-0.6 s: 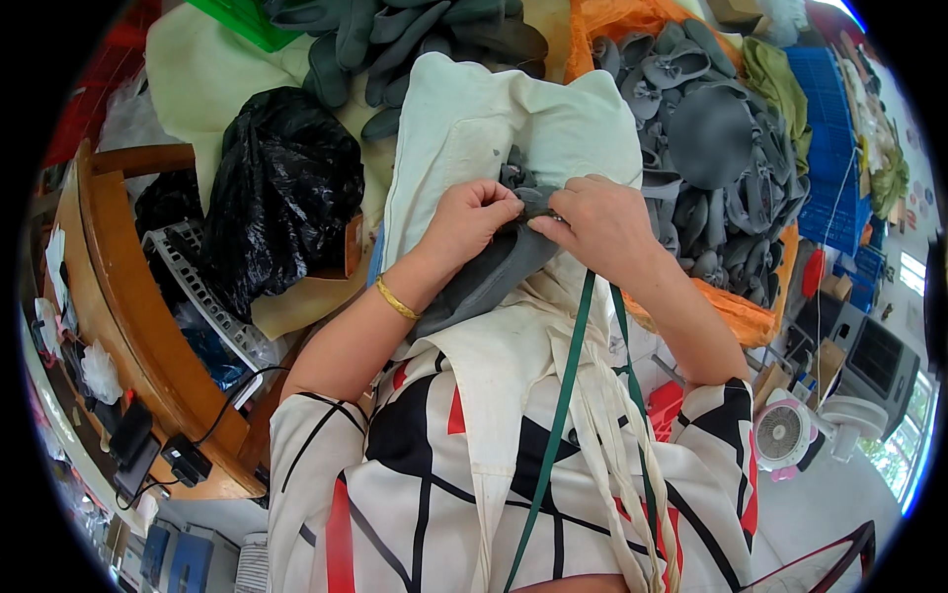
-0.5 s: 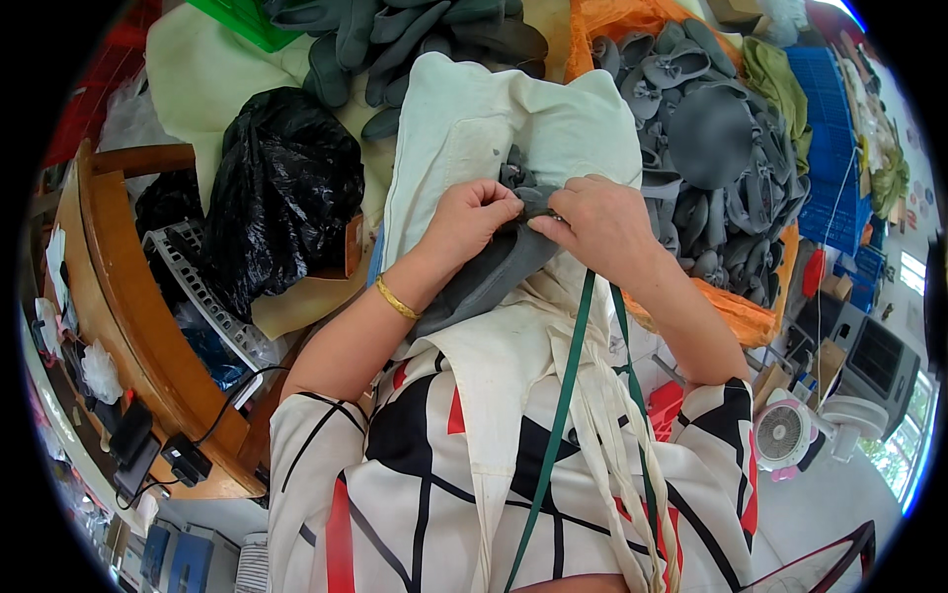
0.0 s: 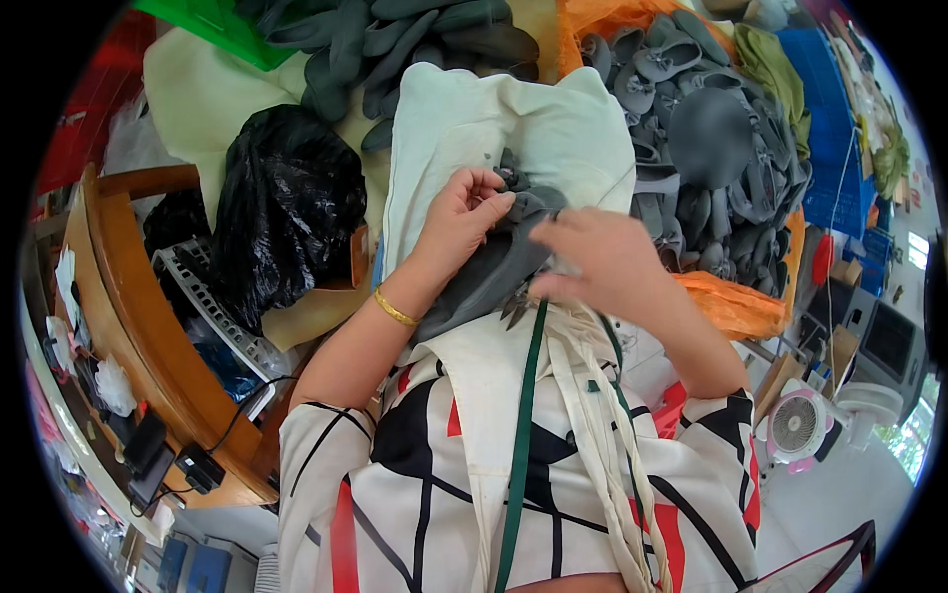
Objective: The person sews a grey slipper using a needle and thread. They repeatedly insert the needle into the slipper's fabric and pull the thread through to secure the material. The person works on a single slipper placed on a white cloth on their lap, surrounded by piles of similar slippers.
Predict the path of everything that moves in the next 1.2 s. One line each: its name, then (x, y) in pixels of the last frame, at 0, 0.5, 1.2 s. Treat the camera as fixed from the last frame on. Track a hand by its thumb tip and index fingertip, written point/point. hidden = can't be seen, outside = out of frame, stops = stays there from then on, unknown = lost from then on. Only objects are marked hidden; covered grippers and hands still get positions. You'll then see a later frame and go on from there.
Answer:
grey slipper with bow: (501, 255) (510, 254) (570, 201)
left hand: (509, 196)/(508, 203) (509, 250)/(506, 251) (504, 234)/(513, 215)
right hand: (544, 268)/(556, 238) (595, 245)/(597, 238) (622, 212)/(604, 205)

